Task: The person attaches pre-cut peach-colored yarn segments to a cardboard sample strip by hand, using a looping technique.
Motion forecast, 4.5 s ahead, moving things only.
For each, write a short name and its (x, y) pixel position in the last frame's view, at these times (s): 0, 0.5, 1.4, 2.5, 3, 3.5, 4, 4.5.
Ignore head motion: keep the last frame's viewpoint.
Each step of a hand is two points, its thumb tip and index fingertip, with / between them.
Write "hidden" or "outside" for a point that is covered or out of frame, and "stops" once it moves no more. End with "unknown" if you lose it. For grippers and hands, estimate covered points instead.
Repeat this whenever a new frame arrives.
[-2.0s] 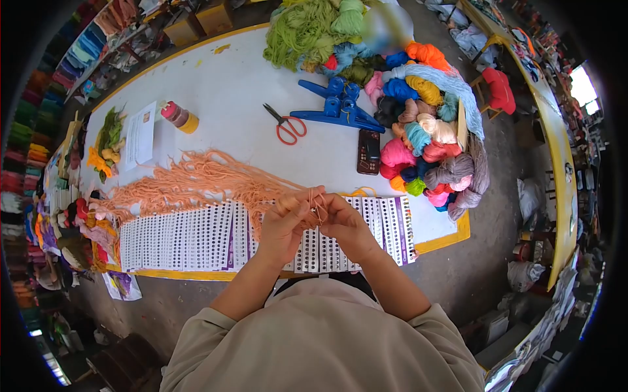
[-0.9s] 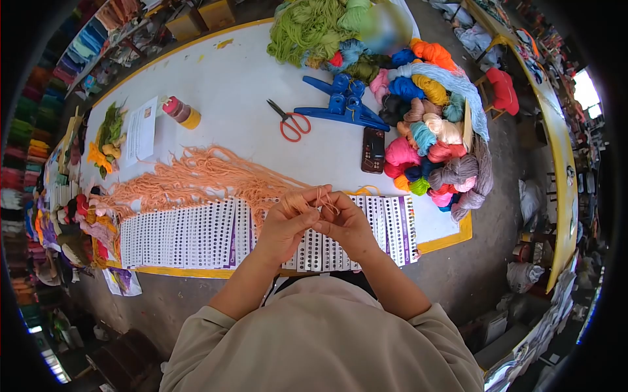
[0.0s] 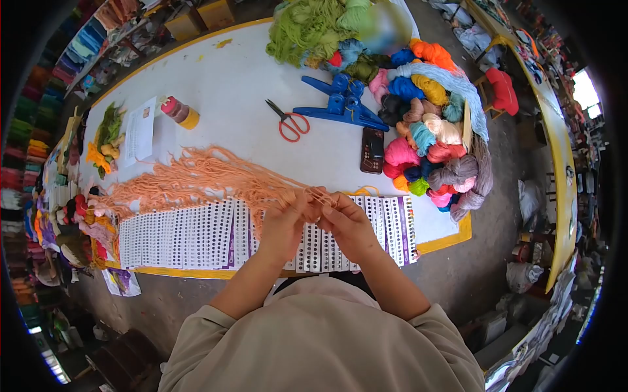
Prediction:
bunch of peach yarn segments: (269, 200) (263, 208) (211, 197) (288, 199) (302, 191) (308, 190) (283, 182) (290, 219)
left hand: (303, 195)/(314, 200) (157, 177)/(158, 179) (159, 188)/(165, 187) (349, 193)/(351, 199) (363, 196)/(365, 196) (296, 176)/(301, 176) (304, 175)/(314, 183) (333, 214)/(351, 209)
right hand: (326, 213)/(324, 215) (486, 226)/(484, 230) (491, 228)/(487, 224) (360, 197)/(358, 198) (360, 198)/(357, 198) (359, 196)/(358, 199) (354, 197)/(356, 193) (352, 227)/(350, 226)

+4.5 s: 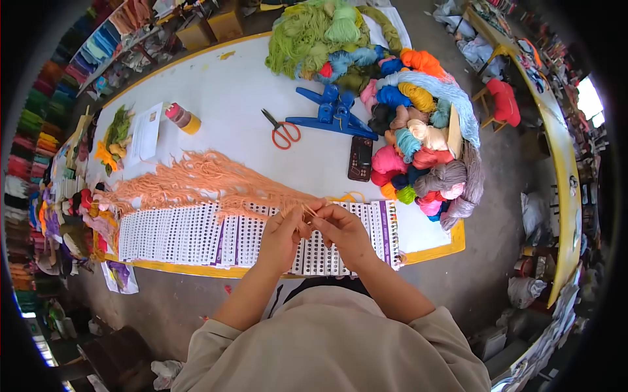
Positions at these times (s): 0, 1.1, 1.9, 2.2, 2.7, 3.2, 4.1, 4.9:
bunch of peach yarn segments: (257, 210) (258, 236) (258, 231) (285, 216) (265, 211) (288, 213) (294, 210) (270, 188)
left hand: (296, 208)/(316, 205) (299, 234)/(321, 230) (298, 221)/(311, 224) (200, 180)/(201, 183) (249, 187)/(254, 188) (343, 204)/(344, 208) (352, 211)/(354, 213) (278, 183)/(285, 182)
right hand: (316, 221)/(315, 221) (330, 240)/(328, 239) (354, 244)/(349, 244) (478, 227)/(474, 231) (462, 225)/(459, 223) (350, 204)/(350, 203) (352, 205)/(349, 203) (345, 207)/(349, 199)

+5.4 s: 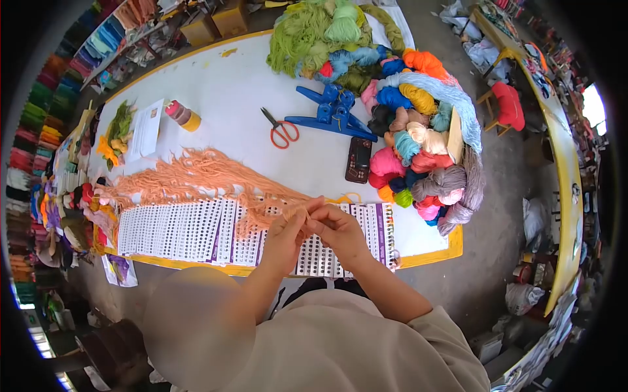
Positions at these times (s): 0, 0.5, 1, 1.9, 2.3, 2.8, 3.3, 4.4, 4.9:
bunch of peach yarn segments: (267, 211) (260, 219) (262, 219) (271, 215) (259, 210) (261, 205) (279, 203) (289, 202) (286, 205)
left hand: (300, 209)/(318, 202) (298, 219)/(317, 212) (293, 216)/(314, 215) (311, 212)/(323, 216) (189, 182)/(193, 181) (284, 187)/(290, 189) (343, 206)/(340, 205) (360, 211)/(365, 205) (357, 212)/(360, 214)
right hand: (311, 223)/(311, 220) (306, 229)/(306, 227) (319, 226)/(318, 225) (337, 220)/(332, 222) (461, 232)/(461, 231) (418, 221)/(416, 217) (353, 205)/(354, 205) stops

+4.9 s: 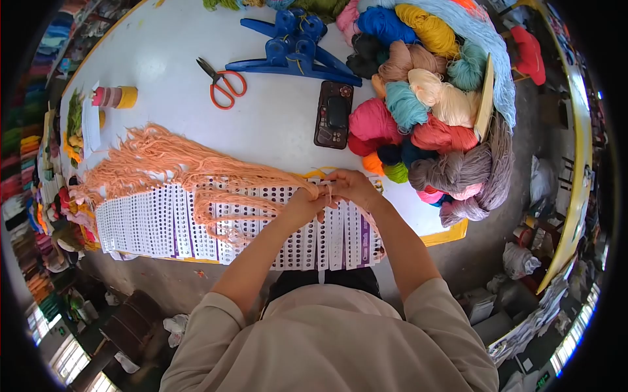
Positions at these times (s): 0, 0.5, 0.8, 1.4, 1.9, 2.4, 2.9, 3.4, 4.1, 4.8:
bunch of peach yarn segments: (231, 199) (232, 198) (233, 199) (231, 199) (201, 197) (188, 228) (180, 252) (159, 267) (167, 281) (159, 297)
left hand: (328, 199)/(333, 199) (312, 181)/(324, 180) (311, 182)/(317, 183) (325, 197)/(327, 197) (142, 181)/(151, 179) (203, 241)/(214, 241) (210, 266)/(221, 265) (178, 280)/(202, 276) (177, 284)/(219, 278) (182, 312)/(217, 295)

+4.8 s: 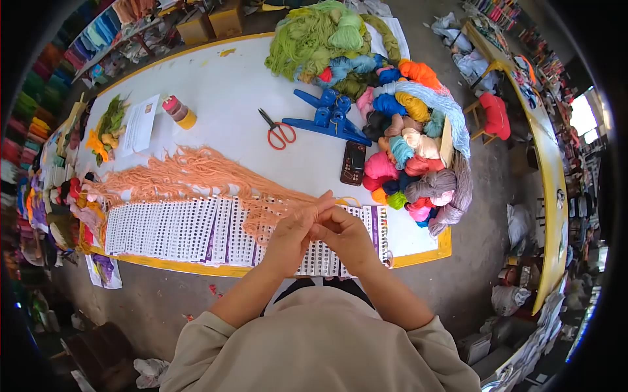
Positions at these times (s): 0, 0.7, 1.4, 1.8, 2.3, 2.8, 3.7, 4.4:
bunch of peach yarn segments: (270, 214) (268, 219) (271, 225) (272, 225) (279, 221) (293, 226) (298, 209) (301, 206)
left hand: (305, 209)/(329, 201) (311, 216)/(324, 221) (315, 229)/(331, 220) (318, 227)/(332, 219) (324, 222)/(336, 220) (221, 186)/(222, 192) (349, 210)/(349, 214) (348, 206)/(349, 207)
right hand: (316, 224)/(317, 217) (327, 228)/(323, 227) (325, 232)/(324, 231) (329, 234)/(328, 233) (333, 236)/(335, 233) (463, 226)/(459, 227) (361, 211)/(362, 210) (359, 208)/(358, 210)

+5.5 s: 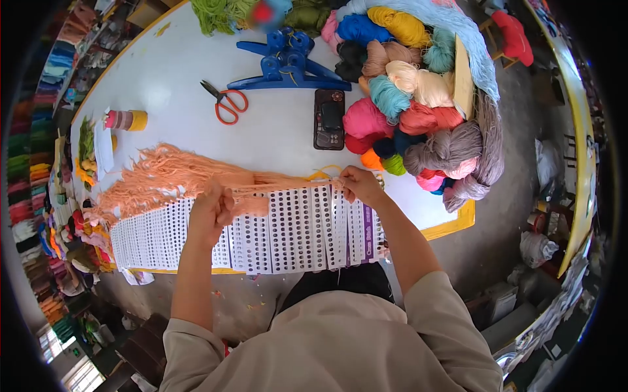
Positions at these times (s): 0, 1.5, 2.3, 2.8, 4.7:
bunch of peach yarn segments: (240, 205) (226, 220) (158, 295) (153, 295) (195, 193)
left hand: (216, 181)/(226, 194) (282, 232)/(303, 204) (184, 307)/(214, 305) (182, 318)/(209, 304) (218, 183)/(225, 180)
right hand: (340, 180)/(341, 183) (290, 244)/(288, 238) (227, 320)/(226, 312) (214, 318)/(214, 314) (447, 209)/(445, 204)

